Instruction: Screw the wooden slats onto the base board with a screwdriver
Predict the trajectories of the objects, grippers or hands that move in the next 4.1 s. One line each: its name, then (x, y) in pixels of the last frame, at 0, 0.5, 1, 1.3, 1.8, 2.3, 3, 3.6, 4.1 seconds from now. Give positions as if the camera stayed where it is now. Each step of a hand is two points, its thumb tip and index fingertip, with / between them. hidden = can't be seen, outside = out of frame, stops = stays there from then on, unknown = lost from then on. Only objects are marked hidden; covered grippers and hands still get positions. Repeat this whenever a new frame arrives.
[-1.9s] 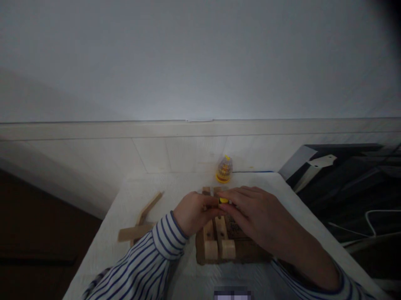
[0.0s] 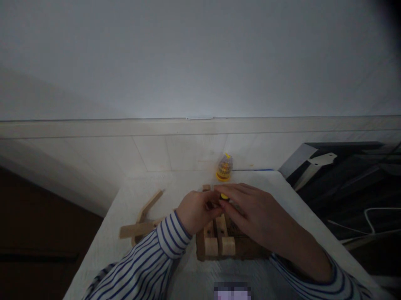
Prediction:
right hand: (225, 202)/(213, 190) (228, 202)/(216, 194) (227, 202)/(218, 196) (227, 202)/(221, 196) (226, 201)/(224, 200) (223, 201)/(224, 201) (226, 202)/(215, 195) (225, 203)/(218, 196) (224, 203)/(222, 200)

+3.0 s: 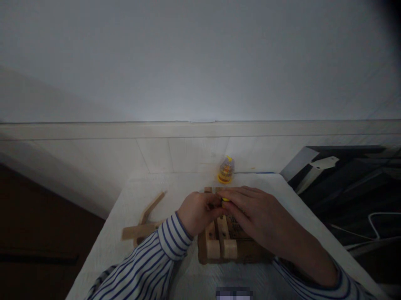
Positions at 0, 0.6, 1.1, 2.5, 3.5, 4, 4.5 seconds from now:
left hand: (225, 210)/(222, 212) (227, 211)/(225, 212) (227, 211)/(228, 213) (227, 211)/(224, 212) (227, 211)/(228, 212) (223, 227)/(206, 222) (220, 237)/(206, 232)
right hand: (228, 204)/(217, 197) (227, 205)/(220, 198) (227, 205)/(225, 202) (229, 205)/(219, 197) (227, 206)/(224, 202) (229, 207)/(223, 202) (231, 205)/(222, 197)

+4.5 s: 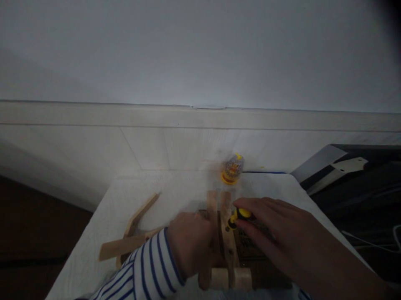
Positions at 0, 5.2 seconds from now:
left hand: (226, 257)/(208, 248) (205, 252)/(208, 253)

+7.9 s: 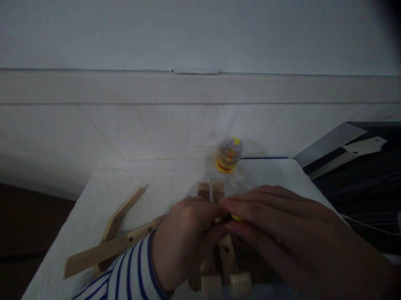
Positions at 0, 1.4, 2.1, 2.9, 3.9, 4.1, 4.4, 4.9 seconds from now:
left hand: (232, 225)/(230, 232) (226, 224)/(229, 226) (226, 225)/(231, 221) (228, 225)/(233, 218) (233, 227)/(235, 224) (233, 227)/(235, 222) (235, 227)/(234, 221) (233, 224)/(229, 223)
right hand: (237, 222)/(219, 219) (204, 196)/(214, 219) (225, 169)/(223, 191) (250, 232)/(219, 209) (245, 228)/(217, 213) (244, 227)/(217, 212) (243, 227)/(218, 214) (242, 232)/(214, 206)

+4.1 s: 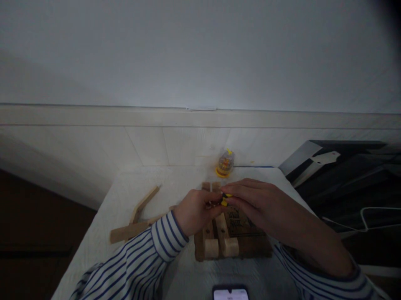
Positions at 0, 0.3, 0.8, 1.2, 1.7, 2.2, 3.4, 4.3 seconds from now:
right hand: (231, 200)/(215, 194) (231, 201)/(216, 195) (230, 204)/(214, 189) (232, 202)/(216, 192) (231, 200)/(218, 195) (232, 201)/(223, 200) (234, 204)/(215, 192) (231, 201)/(222, 200)

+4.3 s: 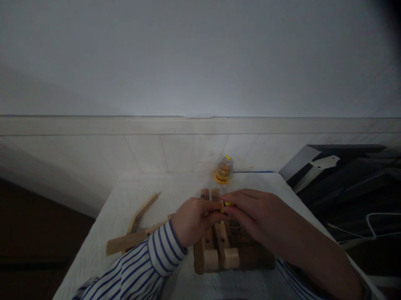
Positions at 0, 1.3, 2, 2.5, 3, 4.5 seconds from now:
left hand: (227, 217)/(232, 215) (226, 217)/(227, 217) (227, 215)/(226, 221) (227, 218)/(228, 214) (224, 216)/(222, 217) (224, 215)/(224, 215)
right hand: (229, 210)/(221, 208) (231, 212)/(218, 206) (228, 211)/(221, 205) (226, 210)/(221, 205) (230, 210)/(215, 196) (226, 210)/(219, 200)

